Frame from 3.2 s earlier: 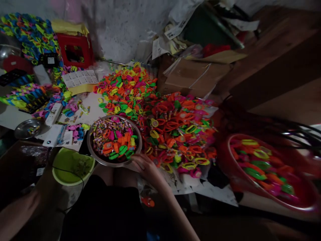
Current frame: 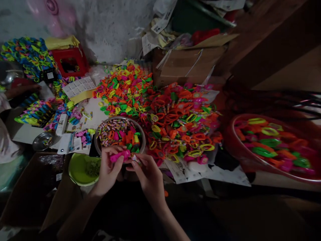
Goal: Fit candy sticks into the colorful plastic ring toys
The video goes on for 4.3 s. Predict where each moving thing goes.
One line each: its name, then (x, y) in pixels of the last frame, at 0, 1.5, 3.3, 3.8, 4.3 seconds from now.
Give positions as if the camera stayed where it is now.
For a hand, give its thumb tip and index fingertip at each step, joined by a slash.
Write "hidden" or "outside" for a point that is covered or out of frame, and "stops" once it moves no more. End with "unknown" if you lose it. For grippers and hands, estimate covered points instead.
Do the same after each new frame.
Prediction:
pink plastic ring toy: (119, 157) (130, 167) hidden hidden hidden
left hand: (121, 156)/(118, 153) (135, 168)/(135, 165) unknown
right hand: (132, 163)/(132, 157) (140, 171)/(133, 169) unknown

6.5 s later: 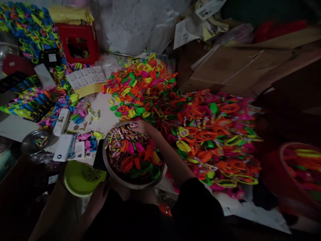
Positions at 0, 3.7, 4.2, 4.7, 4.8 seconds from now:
bunch of wrapped candy sticks: (133, 126) (144, 132) (152, 207) (160, 228) (161, 226)
left hand: (107, 188)/(108, 183) (109, 192)/(110, 184) (156, 226)/(154, 189) outside/(168, 207) (162, 236)/(166, 206)
right hand: (131, 130)/(130, 127) (141, 127)/(136, 127) (148, 217)/(140, 200) unknown

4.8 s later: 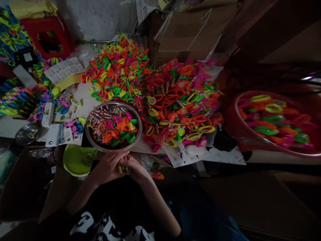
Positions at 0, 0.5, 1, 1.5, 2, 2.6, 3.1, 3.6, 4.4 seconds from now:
bunch of wrapped candy sticks: (124, 166) (122, 168) (124, 168) (122, 172) (124, 171) (133, 160) (138, 152) (144, 167) (136, 169)
orange plastic ring toy: hidden hidden hidden hidden (107, 137) (107, 137) (109, 141) (122, 158) (128, 161)
left hand: (127, 173)/(129, 153) (125, 174)/(131, 156) (127, 175)/(129, 155) (125, 176)/(130, 160) (125, 176)/(130, 160) (104, 129)/(103, 125) (107, 133)/(108, 138) (129, 160)/(126, 153) (129, 159)/(130, 155)
right hand: (120, 162)/(119, 160) (119, 163)/(117, 158) (117, 165)/(117, 160) (116, 168)/(115, 161) (118, 171)/(117, 165) (126, 161)/(127, 156) (132, 155)/(132, 145) (143, 169)/(134, 154) (143, 169)/(132, 162)

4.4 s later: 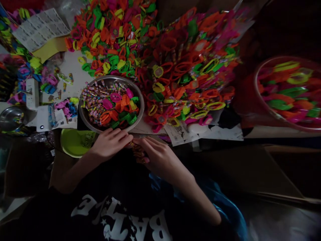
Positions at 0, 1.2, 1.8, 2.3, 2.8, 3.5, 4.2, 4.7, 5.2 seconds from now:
bunch of wrapped candy sticks: (138, 153) (137, 159) (133, 160) (131, 163) (137, 145) (144, 120) (128, 125) (127, 124) (131, 124)
orange plastic ring toy: hidden hidden hidden hidden hidden (103, 118) (101, 118) (109, 117) (116, 121)
left hand: (129, 143)/(130, 138) (127, 150)/(126, 146) (125, 157)/(124, 152) (121, 157)/(125, 157) (93, 135)/(98, 126) (102, 121)/(100, 116) (97, 114)/(94, 108) (109, 123)/(108, 111) (118, 128)/(117, 120)
right hand: (146, 153)/(133, 146) (136, 160)/(132, 152) (136, 162)/(130, 157) (134, 166)/(131, 162) unknown

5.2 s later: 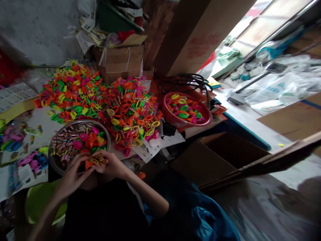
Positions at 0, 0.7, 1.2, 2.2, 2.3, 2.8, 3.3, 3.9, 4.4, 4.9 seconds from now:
bunch of wrapped candy sticks: (99, 160) (103, 171) (103, 175) (101, 178) (101, 179) (104, 174) (142, 108) (105, 162) (102, 168) (102, 163)
orange plastic ring toy: (88, 161) (90, 170) (90, 170) (89, 175) (88, 176) (88, 178) hidden hidden hidden hidden
left hand: (90, 168)/(89, 160) (94, 173)/(93, 166) (94, 173)/(94, 165) (93, 177)/(93, 169) (92, 178)/(93, 171) (89, 180)/(88, 170) (77, 176)/(79, 171) (79, 157)/(77, 148) (78, 155)/(78, 150) (75, 159)/(76, 153)
right hand: (93, 169)/(92, 157) (105, 170)/(101, 166) (104, 173)/(99, 168) (103, 176)/(98, 173) (102, 177)/(98, 174) (107, 173)/(103, 171) (133, 107)/(139, 107) (99, 167)/(103, 165) (95, 173)/(99, 171) (95, 169)/(97, 164)

